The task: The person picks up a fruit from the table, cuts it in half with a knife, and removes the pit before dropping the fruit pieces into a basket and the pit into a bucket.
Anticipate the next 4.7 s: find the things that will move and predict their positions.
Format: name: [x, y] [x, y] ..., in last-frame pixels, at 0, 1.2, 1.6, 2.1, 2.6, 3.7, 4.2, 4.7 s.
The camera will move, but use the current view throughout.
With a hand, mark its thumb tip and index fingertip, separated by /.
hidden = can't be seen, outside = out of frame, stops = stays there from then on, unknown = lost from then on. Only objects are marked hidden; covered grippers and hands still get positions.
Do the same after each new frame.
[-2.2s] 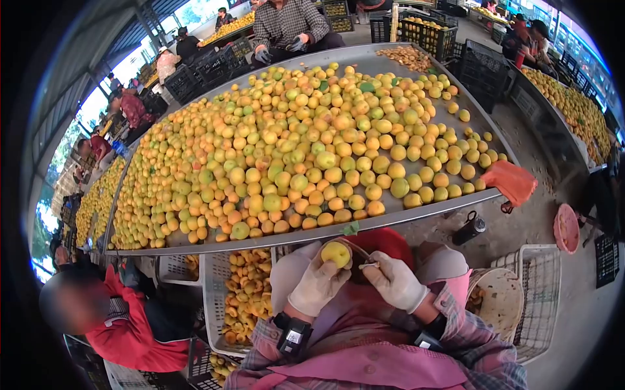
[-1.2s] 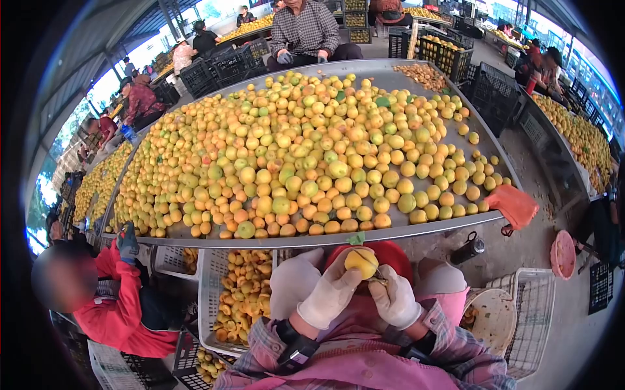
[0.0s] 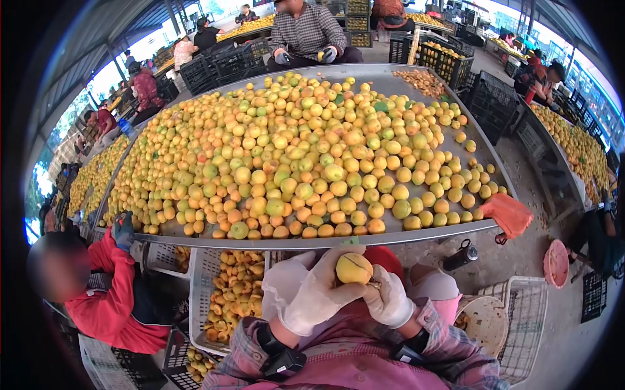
yellow peach: [353, 269] [347, 274] [344, 265] [332, 264] [336, 261] [352, 285] [345, 274] [345, 270]
curved pitting knife with red handle: [375, 284] [368, 286] [364, 281] [354, 282] [358, 276] [369, 298] [363, 288] [365, 285]
left hand: [367, 286]/[357, 254] [370, 298]/[349, 261] [363, 281]/[345, 252] [350, 270]/[336, 261] [354, 268]/[341, 256] [370, 304]/[356, 271] [353, 289]/[350, 265] [347, 284]/[347, 262]
right hand: [358, 289]/[362, 276] [353, 299]/[357, 284] [348, 287]/[353, 277] [342, 288]/[349, 274] [346, 285]/[354, 245] [354, 304]/[361, 259] [346, 295]/[355, 251] [349, 293]/[357, 249]

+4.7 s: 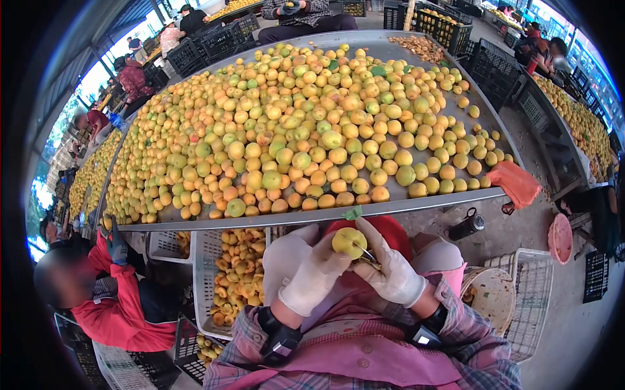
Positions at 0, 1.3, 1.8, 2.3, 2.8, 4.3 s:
yellow peach: [349, 244] [346, 242] [346, 258] [350, 269] [342, 261] [325, 276]
curved pitting knife with red handle: [371, 259] [366, 263] [364, 267] [363, 271] [361, 275] [405, 235]
left hand: [352, 259]/[350, 235] [362, 251]/[348, 236] [361, 264]/[350, 249] [365, 276]/[357, 262] [351, 271]/[350, 256] [314, 268]/[347, 261]
right hand: [354, 269]/[361, 220] [353, 266]/[355, 223] [352, 282]/[334, 240] [357, 294]/[336, 254] [347, 283]/[348, 239] [355, 225]/[346, 214]

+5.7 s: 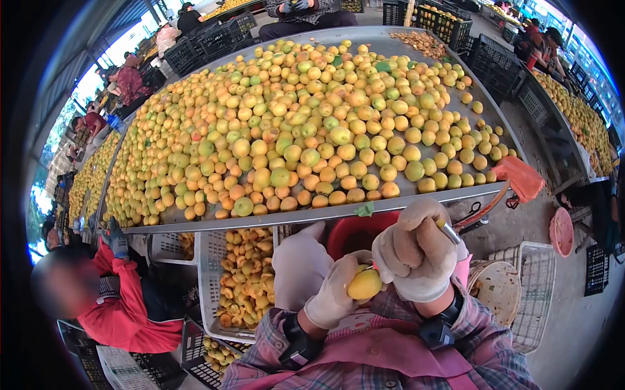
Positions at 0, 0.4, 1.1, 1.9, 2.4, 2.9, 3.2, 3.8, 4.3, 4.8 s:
yellow peach: [363, 284] [365, 283] [318, 260] [311, 263] [307, 265] [294, 259] [293, 261] [289, 264] [285, 267] [288, 275]
curved pitting knife with red handle: [447, 231] [419, 240] [344, 211] [304, 256] [319, 216] [295, 213] [297, 245] [285, 290] [329, 243] [308, 257]
left hand: [377, 288]/[375, 267] [370, 287]/[368, 259] [315, 250]/[323, 247] [299, 242]/[310, 238] [307, 266]/[308, 247] [284, 246]/[295, 244] [285, 248]/[298, 245] [307, 259]/[304, 247] [309, 283]/[283, 246] [310, 293]/[289, 255]
right hand: [419, 218]/[410, 222] [376, 241]/[366, 241] [317, 207]/[305, 215] [284, 258]/[287, 253] [292, 212]/[288, 230] [270, 213]/[268, 228] [273, 246]/[275, 248] [265, 284]/[270, 279] [307, 243]/[301, 245] [288, 263]/[286, 267]

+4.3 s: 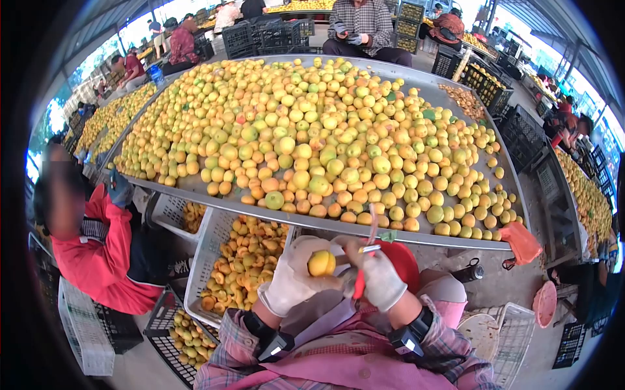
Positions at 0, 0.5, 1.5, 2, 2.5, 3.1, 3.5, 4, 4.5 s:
yellow peach: [321, 263] [325, 270] [377, 249] [360, 256] [404, 246] [409, 262] [407, 266] [405, 270] [405, 276]
curved pitting knife with red handle: [368, 252] [348, 259] [385, 268] [379, 259] [432, 256] [495, 251] [485, 263] [477, 263] [473, 237]
left hand: [340, 283]/[325, 244] [338, 292]/[333, 252] [309, 256]/[294, 237] [305, 259]/[300, 247] [402, 251]/[409, 242] [418, 269]/[417, 254] [423, 276]/[418, 264] [420, 275]/[414, 263] [420, 284]/[414, 270]
right hand: [351, 246]/[339, 247] [332, 258]/[322, 264] [388, 242]/[373, 238] [364, 255]/[363, 237] [420, 250]/[417, 237] [489, 230]/[474, 228] [480, 243]/[457, 249] [472, 243]/[452, 245] [466, 222]/[447, 228]

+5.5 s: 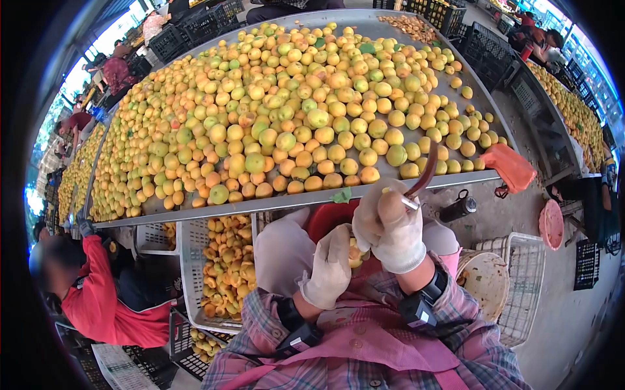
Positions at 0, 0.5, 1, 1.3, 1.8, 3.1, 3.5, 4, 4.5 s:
yellow peach: [355, 254] [354, 267] [355, 245] [340, 243] [341, 258] [339, 250] [335, 249] [337, 259] [339, 255]
curved pitting knife with red handle: [409, 199] [394, 225] [425, 195] [406, 197] [376, 210] [429, 215] [418, 234] [391, 226] [392, 209]
left hand: [357, 250]/[353, 238] [362, 271]/[367, 238] [355, 231]/[365, 236] [350, 240]/[351, 236] [343, 254]/[332, 227] [353, 269]/[354, 241] [360, 266]/[357, 244] [365, 269]/[355, 247] [355, 272]/[335, 231]
right hand: [387, 203]/[372, 221] [348, 244]/[359, 236] [412, 176]/[397, 208] [392, 177]/[379, 208] [336, 212]/[348, 228] [392, 197]/[395, 226] [390, 210]/[380, 244] [346, 241]/[347, 237] [349, 209]/[363, 236]

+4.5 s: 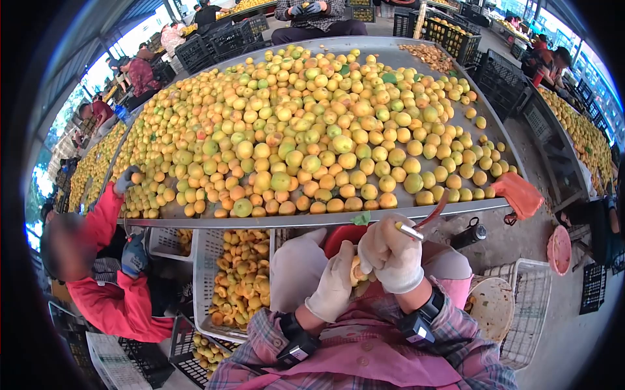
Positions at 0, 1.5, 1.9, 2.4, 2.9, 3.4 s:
yellow peach: [358, 272] [356, 278] [352, 285] [359, 291] [327, 248] [303, 249]
curved pitting knife with red handle: [411, 230] [411, 231] [396, 238] [405, 235] [379, 238] [326, 245]
left hand: [371, 288]/[355, 249] [359, 272]/[369, 276] [355, 288]/[353, 266] [371, 299]/[365, 266] [327, 251]/[334, 238] [307, 250]/[303, 235]
right hand: [375, 229]/[384, 253] [393, 224]/[389, 256] [366, 235]/[376, 261] [392, 224]/[389, 258] [357, 237]/[354, 241] [312, 249]/[311, 246]

